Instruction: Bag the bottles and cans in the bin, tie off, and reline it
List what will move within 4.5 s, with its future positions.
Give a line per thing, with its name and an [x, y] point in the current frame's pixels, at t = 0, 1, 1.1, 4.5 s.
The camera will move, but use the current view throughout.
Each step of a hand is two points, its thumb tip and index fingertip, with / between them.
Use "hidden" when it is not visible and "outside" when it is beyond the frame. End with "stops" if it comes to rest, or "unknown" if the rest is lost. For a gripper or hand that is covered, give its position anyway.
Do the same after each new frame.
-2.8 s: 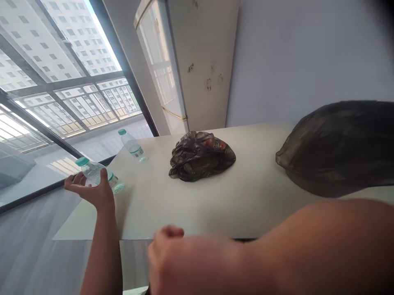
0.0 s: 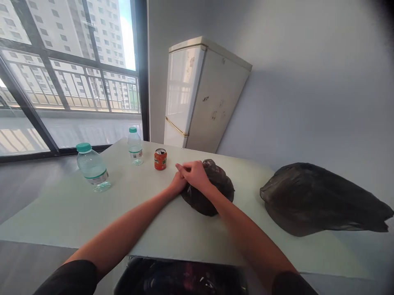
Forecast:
small black plastic bag: [211, 188] [204, 184] [203, 185] [194, 211]
orange drink can: hidden hidden [213, 177] [143, 180]
left hand: [194, 169]/[193, 171] [189, 168]/[191, 167] [185, 165]/[187, 165] unknown
right hand: [177, 164]/[183, 173] [209, 177]/[207, 172] [213, 184]/[213, 179] [218, 174]/[216, 175]

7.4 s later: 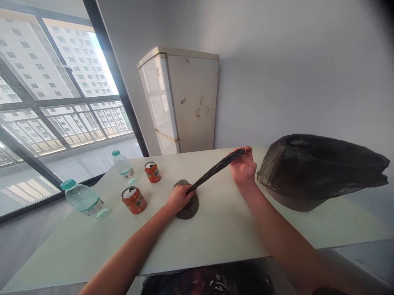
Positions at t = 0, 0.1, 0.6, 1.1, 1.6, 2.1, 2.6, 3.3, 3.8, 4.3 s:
small black plastic bag: [206, 177] [213, 174] [206, 171] [213, 178] [199, 189] [195, 175] [202, 179] [191, 198] [193, 190] [197, 180]
left hand: [194, 191]/[191, 197] [194, 192]/[190, 197] [197, 191]/[188, 199] [199, 194]/[193, 199] [195, 192]/[192, 198] [193, 189]/[190, 190] [197, 194]/[196, 191] [198, 193]/[199, 198] [199, 190]/[195, 193] [193, 184]/[191, 186]
right hand: [243, 153]/[248, 149] [249, 151]/[254, 146] [203, 173]/[199, 169] [219, 161]/[217, 166] [208, 174]/[206, 177] [202, 174]/[192, 175] [193, 183]/[190, 178] [198, 188]/[191, 187] [191, 182]/[194, 185] [203, 179]/[202, 164]

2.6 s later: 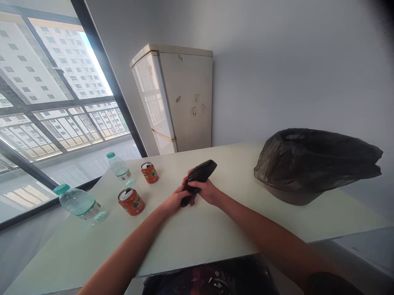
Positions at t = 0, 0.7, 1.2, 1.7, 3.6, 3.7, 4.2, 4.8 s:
small black plastic bag: [198, 178] [189, 198] [190, 189] [194, 180] hidden [276, 183] [278, 189] [288, 196]
left hand: [194, 194]/[193, 190] [195, 193]/[197, 197] [196, 190]/[193, 192] [190, 183]/[189, 185] [204, 204]/[205, 205] [205, 206]/[205, 208] [206, 207]/[205, 211] [206, 209]/[205, 212]
right hand: [189, 183]/[186, 178] [195, 188]/[188, 187] [188, 182]/[191, 184] [199, 178]/[199, 163] unknown

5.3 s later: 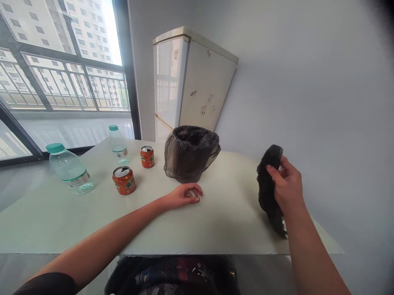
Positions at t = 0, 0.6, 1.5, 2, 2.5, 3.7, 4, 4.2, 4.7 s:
small black plastic bag: [270, 188] [196, 193] [189, 203] [201, 194] [202, 193] [222, 192] [279, 202] [283, 209] [282, 206]
left hand: [200, 200]/[202, 196] [197, 222]/[203, 212] [194, 213]/[196, 210] [189, 217]/[190, 215] [198, 203]/[194, 206] [201, 199]/[201, 194] [201, 203]/[200, 199] [200, 202]/[200, 200] [200, 207]/[199, 208]
right hand: [265, 164]/[264, 157] [209, 154]/[214, 159] [196, 199]/[189, 198] [190, 199]/[190, 185] [200, 193]/[201, 191] [226, 197]/[221, 192] [270, 196]/[275, 202] [274, 203]/[280, 213] [277, 205]/[282, 208]

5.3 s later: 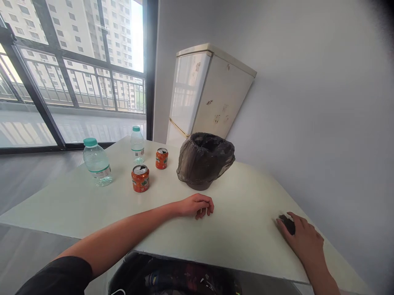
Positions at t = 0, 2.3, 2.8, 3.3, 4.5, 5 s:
small black plastic bag: [288, 225] hidden hidden [287, 233] stops
clear bottle with teal cap: [97, 162] [97, 162] [97, 162] [135, 114] hidden [190, 142]
left hand: [209, 207]/[210, 213] [209, 213]/[210, 218] [204, 210]/[196, 212] [202, 210]/[196, 207] [203, 212]/[201, 216] unknown

